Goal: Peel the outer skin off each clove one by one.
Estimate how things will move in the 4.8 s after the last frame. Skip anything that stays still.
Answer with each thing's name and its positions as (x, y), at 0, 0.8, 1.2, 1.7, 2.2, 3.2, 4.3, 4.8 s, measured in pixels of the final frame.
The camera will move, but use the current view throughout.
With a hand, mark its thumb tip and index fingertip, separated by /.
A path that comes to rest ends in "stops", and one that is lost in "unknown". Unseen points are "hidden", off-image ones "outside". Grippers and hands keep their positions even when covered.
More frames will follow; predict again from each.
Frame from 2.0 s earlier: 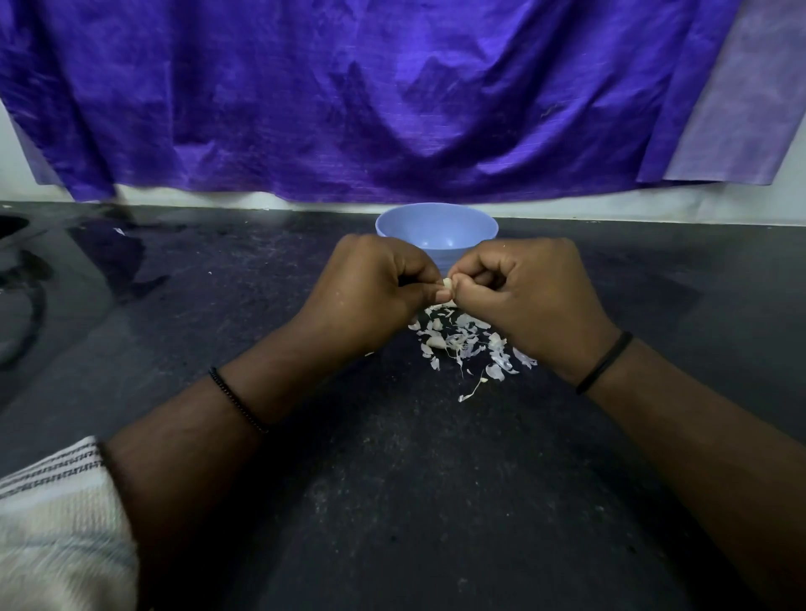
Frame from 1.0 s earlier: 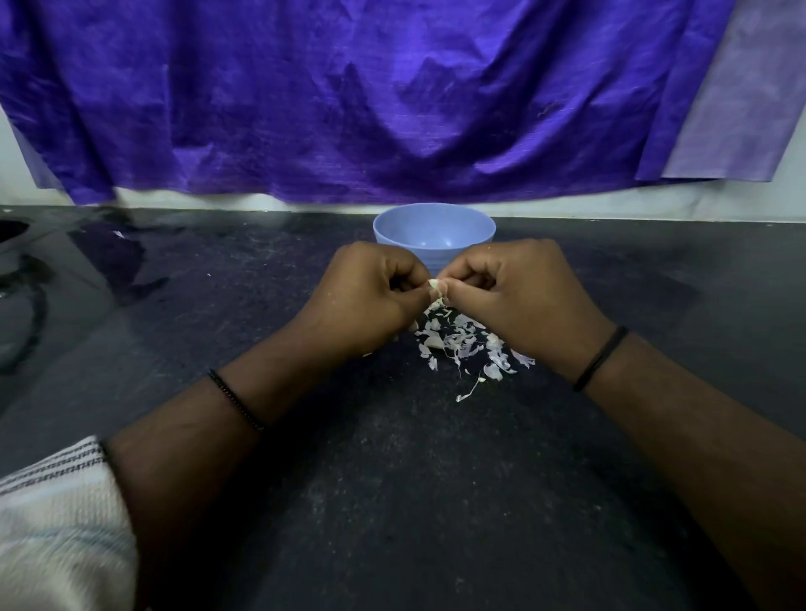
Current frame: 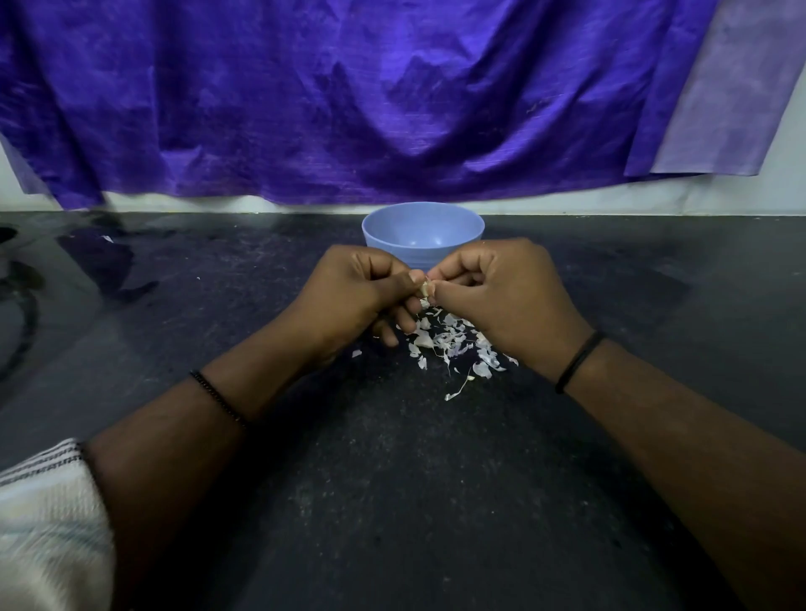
small garlic clove: (427, 289) (422, 288) (422, 281) (417, 276) (421, 278) (418, 272) (423, 278) (424, 273)
right hand: (428, 285)/(430, 285) (428, 288)/(425, 284) (426, 281)/(424, 279) (426, 279)/(418, 274) (433, 284)/(422, 281) (433, 273)/(422, 272) (434, 275)/(434, 282) (438, 271)/(438, 277)

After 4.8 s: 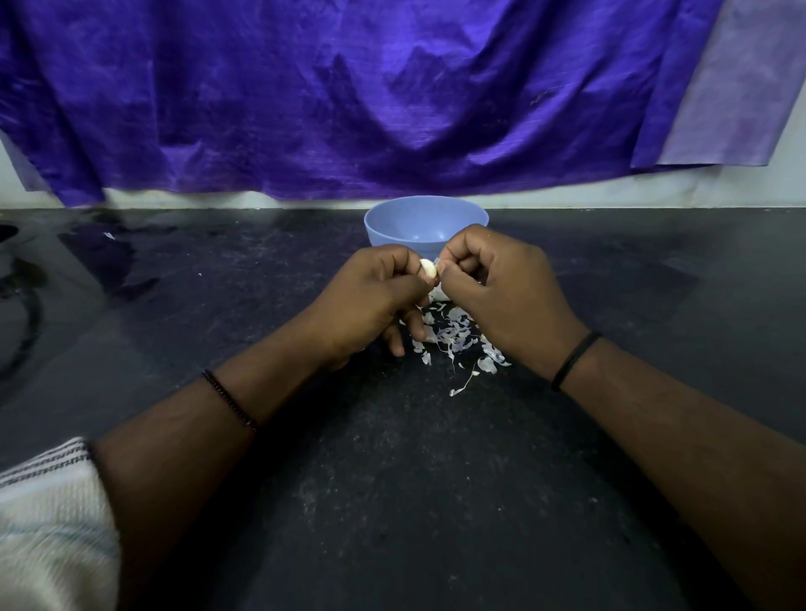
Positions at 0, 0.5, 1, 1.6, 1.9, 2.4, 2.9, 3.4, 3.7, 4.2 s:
small garlic clove: (428, 267) (431, 278) (419, 263) (422, 273) (430, 280) (440, 286) (436, 287) (434, 275) stops
left hand: (430, 281)/(432, 290) (436, 287)/(431, 296) (425, 271)/(429, 283) (427, 284)/(426, 294) (432, 288)/(422, 304) (431, 287)/(426, 306) (419, 293)/(424, 305) (419, 281)/(422, 290) (415, 279)/(420, 287) (417, 276)/(418, 285)
right hand: (442, 264)/(441, 270) (449, 257)/(449, 263) (471, 273)/(458, 262) (435, 272)/(462, 282) (433, 277)/(433, 273) (440, 279)/(440, 275) (434, 274)/(435, 274) (438, 261)/(431, 264) (430, 283)/(423, 266) (448, 268)/(424, 271)

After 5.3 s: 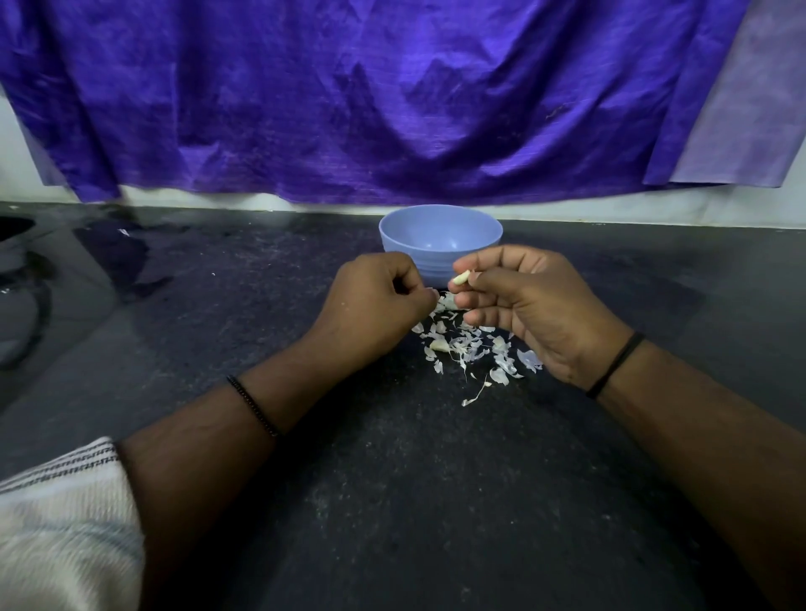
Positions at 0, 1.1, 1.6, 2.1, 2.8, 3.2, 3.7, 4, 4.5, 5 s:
small garlic clove: (461, 277) (442, 261) (445, 277) (441, 272) (453, 276) (467, 264) hidden hidden hidden hidden
left hand: (431, 292)/(413, 306) (436, 265)/(436, 282) (437, 277)/(434, 299) (435, 273)/(435, 281) (439, 283)/(444, 299) (434, 293)/(433, 300) (424, 276)/(420, 292) (411, 266)/(409, 283) (413, 284)/(407, 289) (426, 288)/(421, 292)
right hand: (466, 280)/(456, 272) (479, 254)/(475, 287) (460, 268)/(464, 271) (463, 279)/(482, 294) (462, 274)/(458, 275) (472, 266)/(474, 262) (456, 191)/(461, 213) (464, 257)/(476, 250) (435, 327)/(444, 325) (436, 350)/(433, 339)

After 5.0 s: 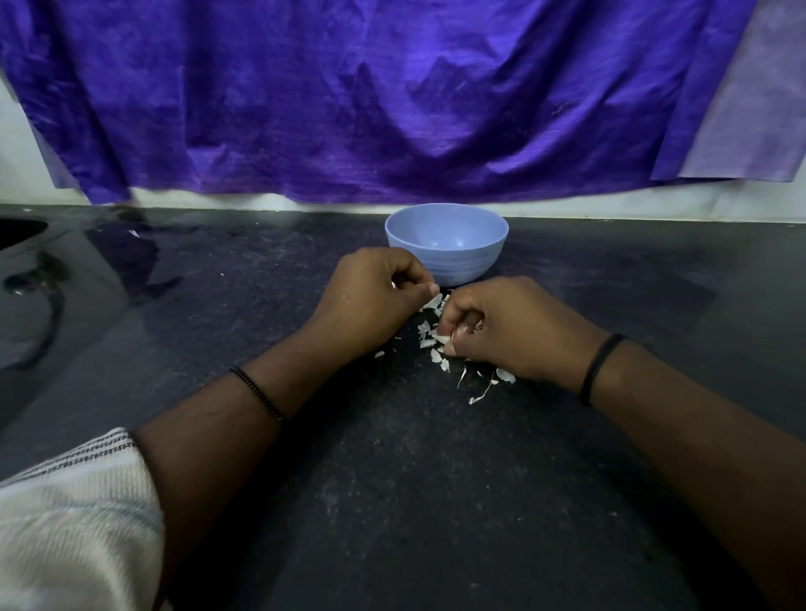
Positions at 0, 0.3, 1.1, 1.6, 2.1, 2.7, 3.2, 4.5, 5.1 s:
small garlic clove: (443, 339) (451, 296) (458, 284) (449, 268) (447, 288) (454, 287) (458, 288) (464, 279) (462, 283)
left hand: (432, 287)/(427, 291) (438, 286)/(438, 289) (454, 287)/(455, 294) (435, 263)/(443, 283) (438, 290)/(435, 312) (447, 293)/(450, 311) (451, 293)/(457, 299) (455, 283)/(461, 294) (451, 286)/(452, 302)
right hand: (442, 348)/(439, 337) (450, 296)/(457, 292) (464, 286)/(465, 289) (457, 271)/(455, 275) (462, 289)/(466, 292) (466, 286)/(461, 290) (463, 282)/(467, 301) (471, 278)/(471, 290) (468, 281)/(471, 294)

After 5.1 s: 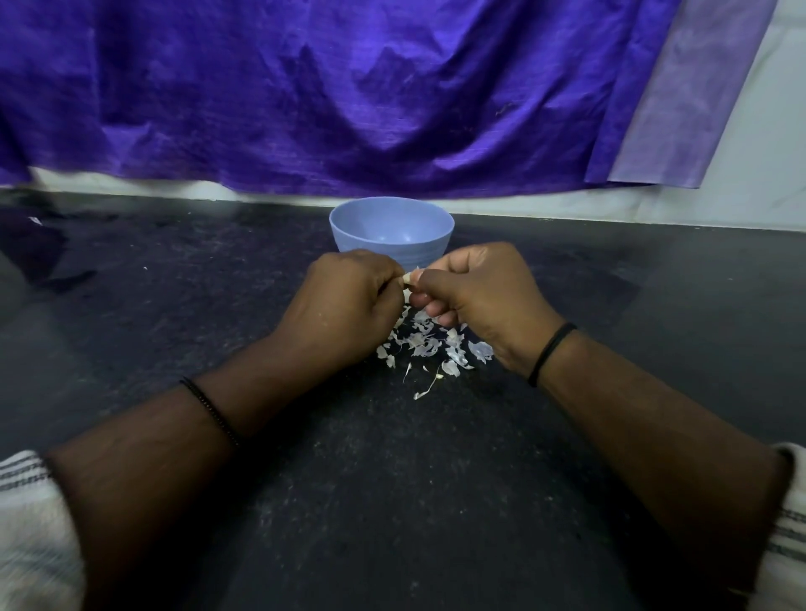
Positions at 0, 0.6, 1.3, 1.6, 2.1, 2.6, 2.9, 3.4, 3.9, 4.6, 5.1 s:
small garlic clove: (408, 277) (443, 275) (432, 274) (427, 265) (425, 275) (428, 267) (431, 266) (434, 267) (432, 267) (425, 267) (427, 263)
left hand: (396, 280)/(398, 296) (435, 275)/(436, 295) (422, 274)/(427, 290) (420, 268)/(419, 280) (413, 276)/(411, 291) (413, 271)/(414, 285) (410, 264)/(412, 285) (421, 266)/(421, 272) (420, 265)/(422, 270) (415, 265)/(412, 277) (409, 268)/(411, 274)
right hand: (414, 275)/(417, 288) (446, 274)/(451, 293) (435, 272)/(438, 287) (437, 269)/(434, 277) (434, 276)/(427, 287) (435, 268)/(427, 283) (436, 265)/(430, 284) (440, 267)/(436, 291) (436, 264)/(435, 289) (424, 278)/(424, 257) (430, 267)/(431, 259)

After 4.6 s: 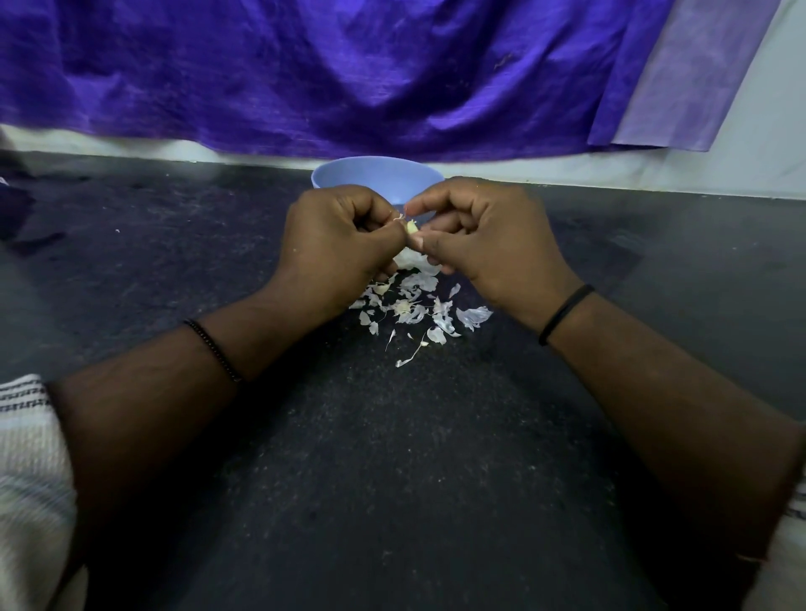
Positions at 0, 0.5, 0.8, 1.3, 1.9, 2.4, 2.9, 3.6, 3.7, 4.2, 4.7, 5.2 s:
small garlic clove: (412, 228) (413, 223) (421, 206) (420, 215) (417, 218) (414, 217) (413, 216) (411, 207) (410, 209) (414, 215) (428, 200) (421, 210)
left hand: (401, 226)/(397, 239) (395, 229)/(396, 236) (392, 224)/(390, 234) (399, 231)/(385, 247) (405, 220)/(417, 222) (400, 217)/(408, 226) (401, 220)/(410, 224) (397, 214)/(403, 224) (397, 216)/(403, 226) (402, 223)/(404, 231) (392, 220)/(398, 227) (416, 216)/(425, 206)
right hand: (411, 240)/(410, 217) (416, 228)/(417, 219) (419, 214)/(423, 199) (428, 218)/(415, 204) (428, 215)/(423, 218) (420, 226)/(421, 214) (419, 226)/(420, 217) (420, 215)/(413, 194) (419, 216)/(409, 192) (416, 215)/(412, 210) (436, 199)/(428, 189) (428, 207)/(428, 206)

